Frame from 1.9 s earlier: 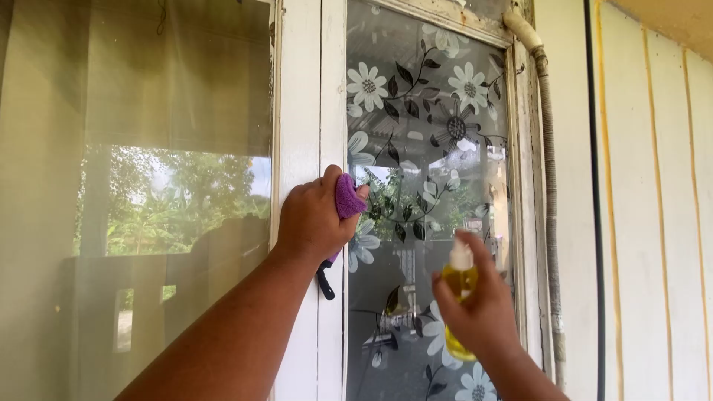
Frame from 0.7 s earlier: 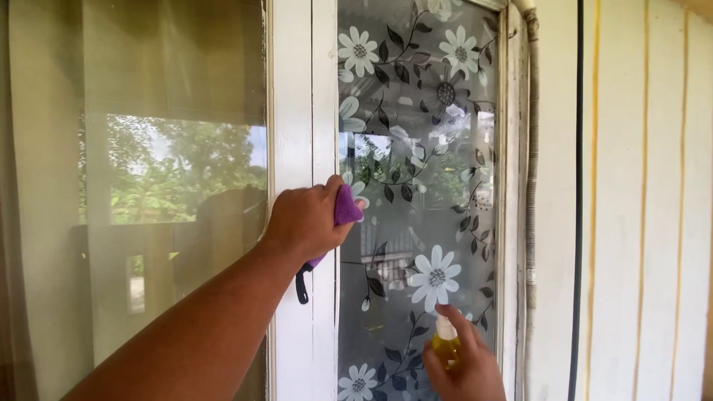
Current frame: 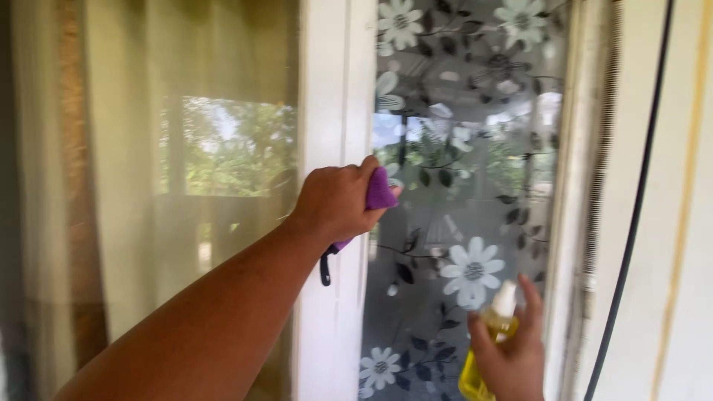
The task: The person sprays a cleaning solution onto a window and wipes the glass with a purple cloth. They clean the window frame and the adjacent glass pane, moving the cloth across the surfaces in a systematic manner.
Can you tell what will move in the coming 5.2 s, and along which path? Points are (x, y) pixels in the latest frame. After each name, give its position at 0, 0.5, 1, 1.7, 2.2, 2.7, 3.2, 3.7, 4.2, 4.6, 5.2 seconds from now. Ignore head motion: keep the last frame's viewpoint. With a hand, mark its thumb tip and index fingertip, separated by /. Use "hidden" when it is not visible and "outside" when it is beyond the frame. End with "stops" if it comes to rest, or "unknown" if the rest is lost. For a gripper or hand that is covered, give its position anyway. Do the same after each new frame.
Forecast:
purple cloth with black trim: (377, 194) (104, 253) hidden outside hidden hidden hidden (70, 368) (356, 229) (463, 183) (464, 150)
yellow spray bottle: (488, 345) (164, 279) outside outside outside hidden hidden hidden hidden hidden hidden
left hand: (391, 196)/(371, 170) (129, 255)/(139, 216) outside outside unknown
right hand: (471, 323)/(519, 277) (169, 241)/(197, 191) outside outside outside unknown

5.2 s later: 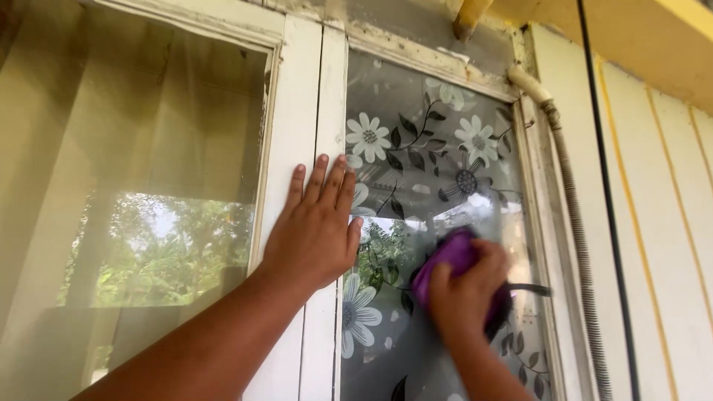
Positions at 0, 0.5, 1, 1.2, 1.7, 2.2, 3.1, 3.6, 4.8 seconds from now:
purple cloth with black trim: (455, 267) (393, 211) (444, 181) (394, 194) (411, 120) (455, 138) (459, 201) (468, 229) (501, 355)
left hand: (359, 219)/(346, 171) (342, 214)/(325, 169) (332, 178)/(336, 145) (327, 176)/(321, 134) (330, 172)/(321, 131) (337, 170)/(322, 127) (352, 221)/(349, 182) (345, 265)/(328, 211) (335, 338)/(321, 277)
right hand: (448, 269)/(478, 240) (369, 244)/(360, 214) (432, 182)/(458, 157) (375, 208)/(384, 165) (389, 127)/(407, 100) (439, 135)/(454, 114) (443, 197)/(466, 179) (453, 235)/(467, 205) (481, 380)/(492, 331)

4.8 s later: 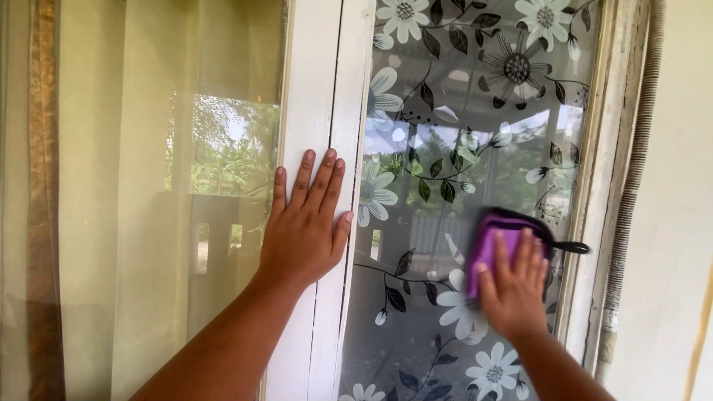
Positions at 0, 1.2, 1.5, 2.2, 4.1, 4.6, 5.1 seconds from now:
purple cloth with black trim: (508, 251) (424, 254) (496, 212) (512, 209) (440, 256) (443, 259) (453, 251)
left hand: (349, 212)/(339, 162) (350, 227)/(333, 180) (352, 230)/(334, 183) (349, 229)/(334, 183) (409, 283)/(426, 246) (414, 285)/(412, 228) (413, 275)/(419, 223)
right hand: (484, 267)/(505, 231) (397, 281)/(400, 239) (465, 226)/(483, 190) (477, 223)/(497, 185) unknown

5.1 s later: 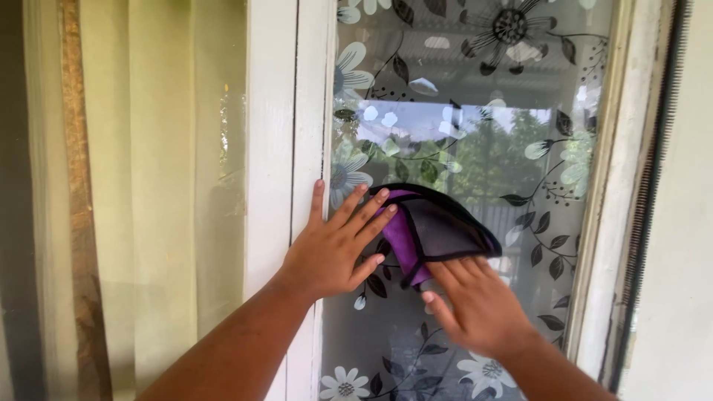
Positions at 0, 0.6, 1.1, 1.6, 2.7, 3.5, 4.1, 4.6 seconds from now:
purple cloth with black trim: (429, 232) (438, 236) (537, 142) (512, 150) (387, 181) (414, 191) (393, 196) (429, 173)
left hand: (384, 256)/(390, 204) (383, 260)/(393, 211) (373, 179)/(375, 124) (358, 122)/(351, 106) (307, 193)/(288, 145) (308, 197)/(289, 149) (308, 201)/(294, 157) (310, 262)/(301, 218)
right hand: (428, 292)/(431, 264) (438, 292)/(435, 250) (495, 168)/(527, 127) (488, 169)/(481, 138) (361, 211)/(349, 173) (394, 224)/(384, 182) (365, 227)/(365, 182) (393, 194)/(410, 149)

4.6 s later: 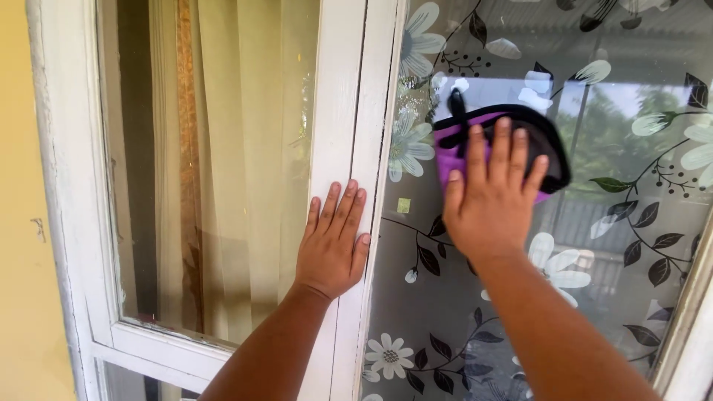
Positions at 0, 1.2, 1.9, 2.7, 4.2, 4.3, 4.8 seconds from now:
purple cloth with black trim: (499, 154) (460, 247) (513, 192) (448, 224) (482, 304) (488, 289) (517, 247)
left hand: (365, 234)/(360, 191) (364, 246)/(357, 202) (359, 245)/(355, 202) (359, 246)/(354, 203) (362, 227)/(361, 200) (361, 209)/(358, 201) (366, 173)/(361, 173)
right hand: (455, 174)/(480, 128) (427, 265)/(445, 226) (471, 187)/(517, 155) (411, 241)/(429, 200) (442, 322)/(466, 283) (447, 300)/(480, 265) (481, 248)/(528, 224)

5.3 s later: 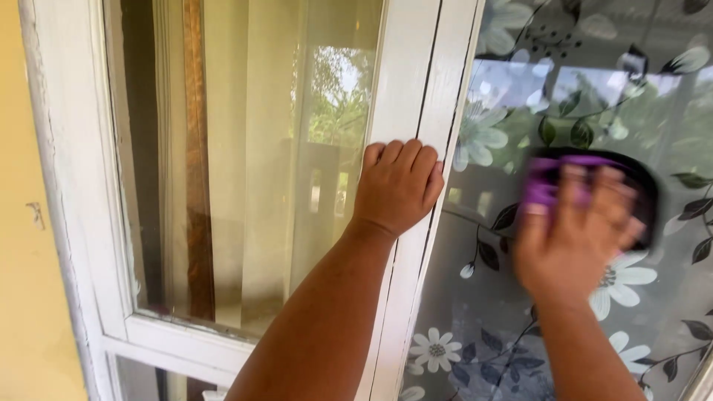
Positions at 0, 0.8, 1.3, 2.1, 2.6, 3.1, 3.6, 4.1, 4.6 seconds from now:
purple cloth with black trim: (585, 203) (586, 257) outside outside hidden hidden hidden hidden hidden
left hand: (434, 162)/(428, 160) (436, 159)/(432, 157) outside outside unknown
right hand: (536, 203)/(576, 166) (520, 254)/(579, 229) outside outside unknown

